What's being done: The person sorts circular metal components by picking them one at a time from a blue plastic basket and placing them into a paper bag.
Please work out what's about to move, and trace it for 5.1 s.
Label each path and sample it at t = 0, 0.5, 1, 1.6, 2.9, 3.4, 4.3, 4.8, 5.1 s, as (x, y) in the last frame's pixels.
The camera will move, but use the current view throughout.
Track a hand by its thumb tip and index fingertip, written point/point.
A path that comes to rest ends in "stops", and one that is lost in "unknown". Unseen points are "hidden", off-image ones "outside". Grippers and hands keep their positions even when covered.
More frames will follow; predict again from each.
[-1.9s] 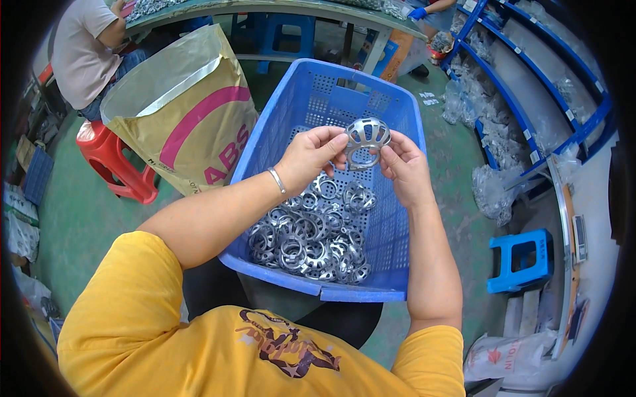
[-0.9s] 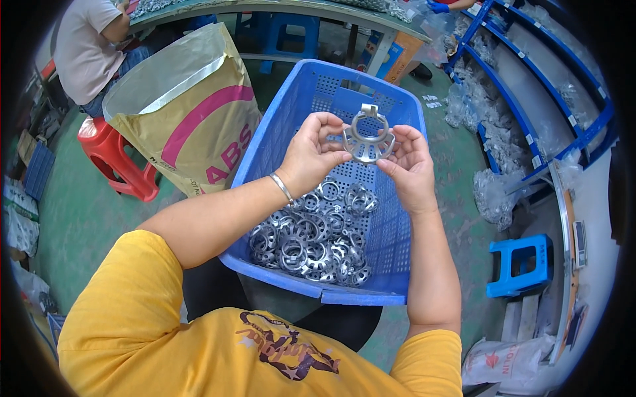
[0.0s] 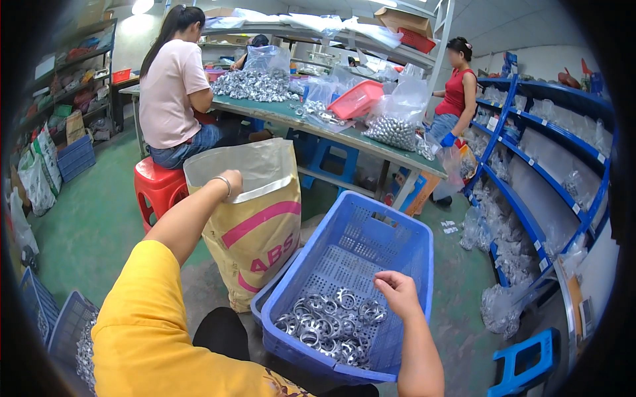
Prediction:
slotted silver metal ring: hidden hidden hidden (383, 276) (384, 260) (382, 265) (389, 263) (252, 156) hidden
slotted silver metal ring: hidden hidden hidden (369, 295) (362, 293) (360, 290) (359, 282) (231, 177) (315, 183)
slotted silver metal ring: hidden hidden hidden hidden (343, 298) (343, 294) hidden hidden (301, 194)
left hand: (237, 180)/(239, 177) (342, 340)/(355, 332) (343, 341)/(353, 336) (370, 255)/(372, 272) (374, 268)/(372, 276) (374, 267)/(375, 265) (371, 261)/(366, 268) (256, 162)/(244, 160) (319, 163)/(316, 171)
right hand: (377, 281)/(375, 276) (385, 289)/(385, 285) (391, 293)/(390, 289) (381, 284)/(385, 269) (411, 260)/(392, 274) (389, 279)/(392, 259) (410, 268)/(412, 253) (408, 265)/(405, 260) (394, 274)/(391, 269)

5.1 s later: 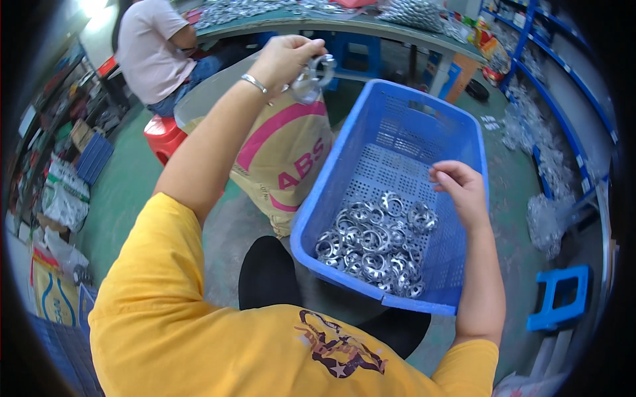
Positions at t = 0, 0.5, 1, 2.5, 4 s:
slotted silver metal ring: (319, 71) (394, 170) (414, 178) (287, 82) hidden
slotted silver metal ring: (305, 89) (366, 145) (425, 211) hidden (427, 173)
left hand: (318, 48)/(317, 58) (382, 132)/(394, 139) (397, 134)/(428, 167) (285, 85)/(287, 80) (407, 158)/(418, 169)
right hand: (439, 172)/(434, 165) (414, 175)/(412, 176) (424, 172)/(428, 162) (452, 155)/(447, 151) (439, 165)/(438, 147)

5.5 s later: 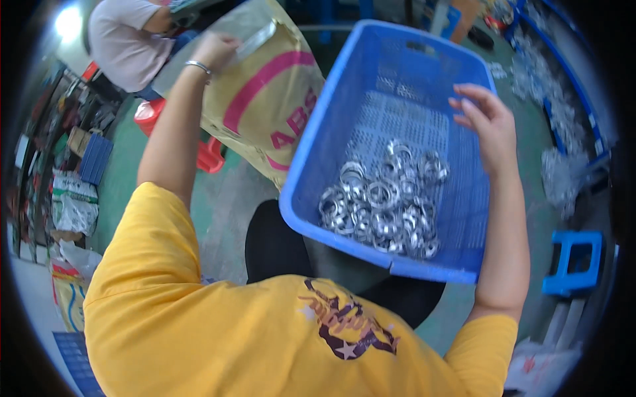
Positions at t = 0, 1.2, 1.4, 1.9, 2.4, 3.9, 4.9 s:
slotted silver metal ring: hidden (429, 101) (441, 94) (445, 109) (284, 7) hidden hidden
slotted silver metal ring: hidden hidden hidden hidden hidden (418, 175) (448, 106)
left hand: (241, 42)/(239, 40) (412, 115)/(419, 72) (424, 110)/(423, 79) (429, 121)/(433, 75) (281, 7)/outside (406, 175)/(407, 174) (430, 113)/(432, 116)
right hand: (467, 103)/(462, 89) (449, 105)/(445, 92) (453, 114)/(468, 79) (462, 116)/(469, 107) (479, 108)/(475, 102) (451, 121)/(445, 111) (472, 108)/(460, 102)

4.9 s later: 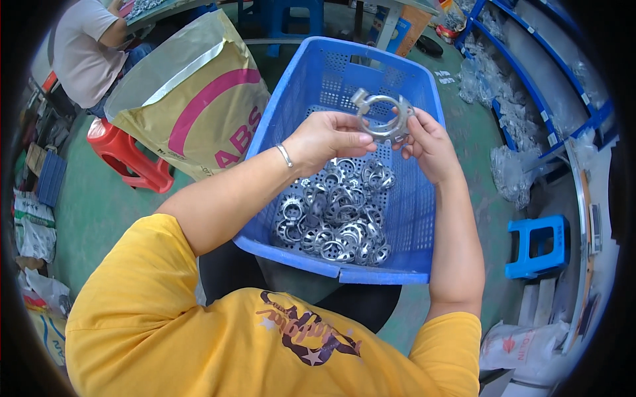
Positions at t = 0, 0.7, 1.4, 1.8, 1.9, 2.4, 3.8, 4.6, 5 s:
slotted silver metal ring: (384, 116) (395, 111) (194, 47) hidden hidden hidden hidden hidden hidden
slotted silver metal ring: hidden hidden hidden hidden hidden hidden (361, 149) (380, 112) (358, 137)
slotted silver metal ring: hidden hidden hidden hidden hidden (350, 202) (350, 203) (373, 143) (406, 143)
left hand: (365, 125)/(368, 127) (366, 126)/(364, 84) (177, 69)/(180, 64) (181, 85)/(187, 74) (201, 81)/(208, 66) (312, 190)/(313, 212) (337, 144)/(343, 149) (336, 120)/(359, 77) (335, 90)/(360, 139)
right hand: (409, 117)/(396, 112) (409, 135)/(408, 94) (381, 246)/(378, 236) (373, 230)/(374, 227) (360, 220)/(367, 214) (358, 210)/(362, 195) (364, 214)/(367, 202) (400, 135)/(380, 143) (368, 177)/(386, 151)

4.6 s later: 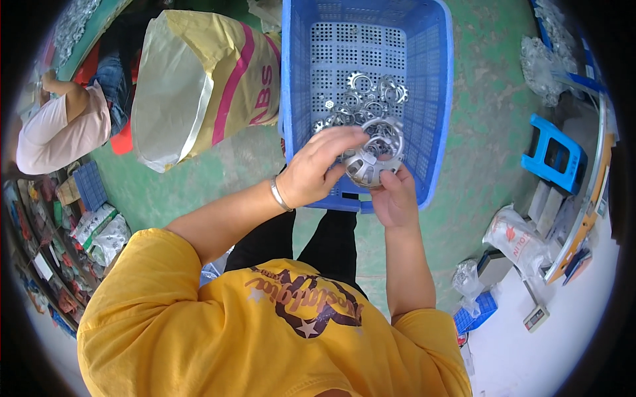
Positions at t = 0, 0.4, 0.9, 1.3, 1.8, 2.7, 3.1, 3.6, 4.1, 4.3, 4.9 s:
slotted silver metal ring: (378, 144) (361, 163) (342, 182) (284, 208) (216, 200) hidden hidden hidden hidden hidden hidden
slotted silver metal ring: (372, 169) (398, 158) (416, 157) (315, 178) (221, 155) (340, 140) (360, 163) (366, 174) (357, 171) (352, 169) (339, 169)
left hand: (344, 159)/(358, 130) (340, 128)/(364, 153) (337, 146)/(367, 147) (303, 199)/(323, 172) (217, 170)/(230, 150) (183, 81)/(182, 74) (336, 144)/(338, 171) (346, 155)/(344, 187) (337, 154)/(339, 184) (335, 147)/(342, 179) (326, 170)/(342, 146)
right hand: (388, 173)/(379, 155) (367, 192)/(380, 172) (421, 175)/(417, 166) (325, 196)/(322, 187) (231, 174)/(226, 146) (362, 138)/(346, 137) (396, 161)/(368, 158) (399, 171)/(371, 164) (388, 167)/(360, 163) (370, 176)/(354, 167) (355, 169)/(354, 158)

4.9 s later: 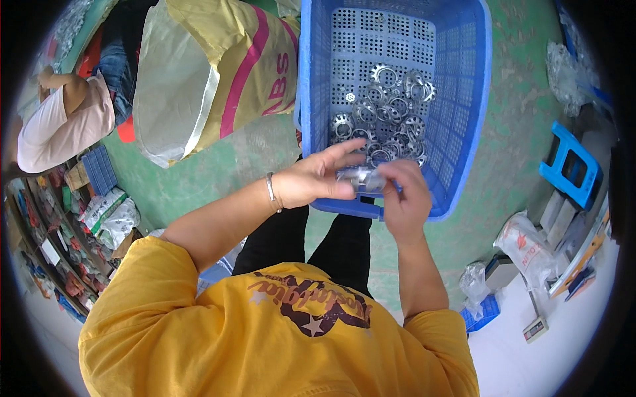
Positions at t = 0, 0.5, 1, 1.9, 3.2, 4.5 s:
slotted silver metal ring: (362, 180) (176, 94) hidden hidden hidden hidden
slotted silver metal ring: hidden hidden (373, 125) (390, 172) hidden hidden
slotted silver metal ring: hidden hidden hidden hidden (393, 95) (352, 167)
left hand: (348, 181)/(366, 151) (179, 94)/(167, 88) (186, 96)/(209, 101) (361, 167)/(369, 164) (183, 103)/(185, 95) (347, 169)/(349, 135)
right hand: (380, 181)/(380, 170) (384, 137)/(387, 126) (368, 126)/(372, 118) (405, 167)/(398, 151) (387, 104)/(398, 98) (373, 178)/(369, 170)

